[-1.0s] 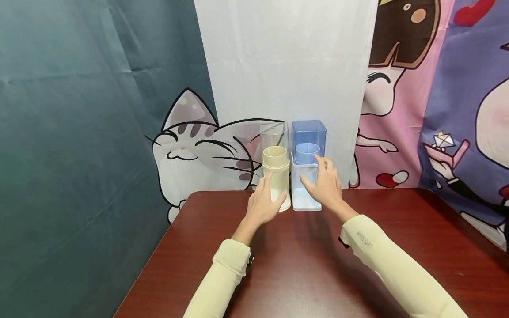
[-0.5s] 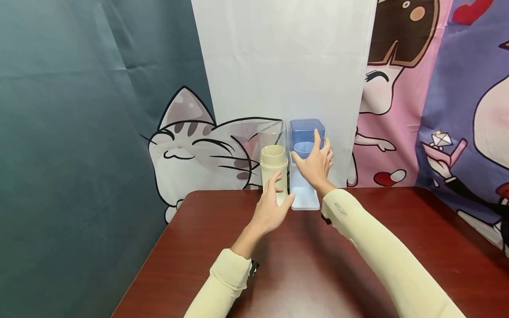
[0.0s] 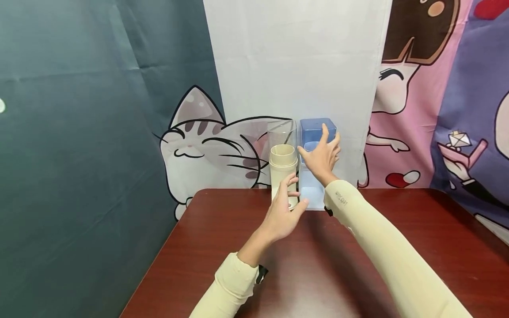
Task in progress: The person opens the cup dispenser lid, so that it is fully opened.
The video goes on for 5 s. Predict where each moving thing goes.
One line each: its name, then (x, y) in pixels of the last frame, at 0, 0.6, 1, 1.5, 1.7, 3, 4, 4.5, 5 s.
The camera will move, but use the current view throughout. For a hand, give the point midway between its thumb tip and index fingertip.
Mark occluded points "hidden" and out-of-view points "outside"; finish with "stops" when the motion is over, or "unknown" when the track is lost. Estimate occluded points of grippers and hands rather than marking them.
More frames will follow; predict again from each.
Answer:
translucent blue dispenser lid: (317, 139) (318, 140) (320, 147) (324, 158) (324, 163) (317, 209) stops
pale blue cup dispenser base: (314, 179) (314, 181) (315, 187) (318, 201) (319, 208) (315, 258) stops
left hand: (302, 186) (298, 187) (298, 192) (286, 193) (286, 196) (295, 226) (297, 230) stops
right hand: (310, 134) (314, 137) (318, 142) (327, 155) (329, 162) (338, 206) stops

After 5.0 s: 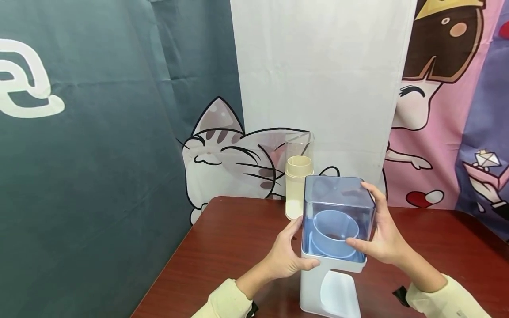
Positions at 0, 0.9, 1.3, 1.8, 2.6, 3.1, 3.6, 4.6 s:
translucent blue dispenser lid: (337, 216) (338, 211) (337, 215) (353, 208) (388, 210) (409, 219) (416, 229) (400, 249)
pale blue cup dispenser base: (332, 269) (332, 266) (331, 267) (332, 266) (329, 261) (328, 257) (328, 255) (330, 247)
left hand: (316, 240) (316, 242) (315, 240) (313, 240) (311, 235) (310, 232) (308, 226) (310, 210)
right hand: (354, 216) (355, 202) (355, 208) (374, 205) (412, 210) (433, 219) (444, 229) (428, 256)

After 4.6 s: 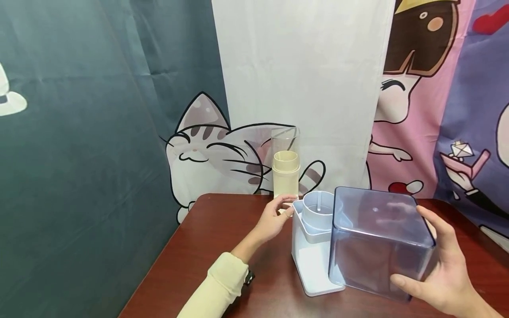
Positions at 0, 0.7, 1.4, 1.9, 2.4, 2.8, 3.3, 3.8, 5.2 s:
translucent blue dispenser lid: (379, 241) (383, 252) (382, 263) (368, 271) (363, 270) (357, 268) (346, 267) (344, 259) (340, 238)
pale blue cup dispenser base: (316, 241) (317, 240) (321, 228) (324, 212) (325, 204) (326, 197) (326, 191) (326, 186) (326, 181)
left hand: (296, 205) (305, 219) (309, 211) (314, 200) (317, 190) (317, 182) (318, 177) (317, 171) (315, 170)
right hand: (405, 246) (409, 255) (407, 265) (393, 267) (387, 265) (376, 262) (362, 264) (358, 255) (352, 236)

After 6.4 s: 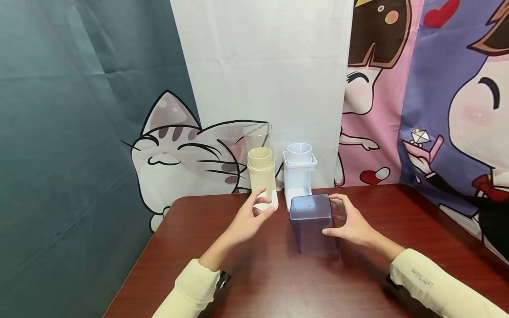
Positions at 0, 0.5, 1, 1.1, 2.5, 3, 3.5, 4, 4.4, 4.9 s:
left hand: (269, 198) (268, 202) (266, 206) (267, 208) (251, 199) (255, 198) (252, 198) (250, 202) (247, 202) (238, 204)
right hand: (327, 214) (327, 210) (327, 209) (327, 209) (293, 162) (272, 147) (259, 140) (256, 139) stops

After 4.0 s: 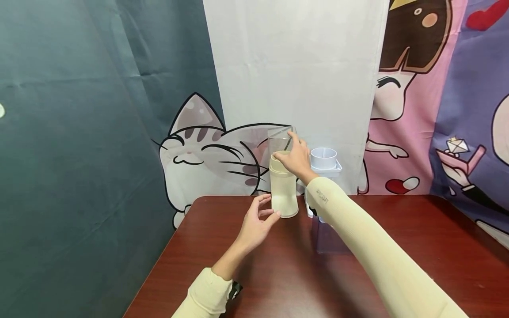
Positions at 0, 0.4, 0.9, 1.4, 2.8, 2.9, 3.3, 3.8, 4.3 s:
cream cup dispenser with clear lid: (282, 172) (282, 172) (281, 171) (276, 179) (287, 235) (289, 238) stops
left hand: (275, 205) (272, 205) (263, 206) (257, 208) (262, 230) (266, 235) (270, 239) (273, 238) (276, 241)
right hand: (280, 142) (277, 140) (277, 141) (276, 147) (298, 201) (301, 204) (306, 200) (305, 207) (304, 204)

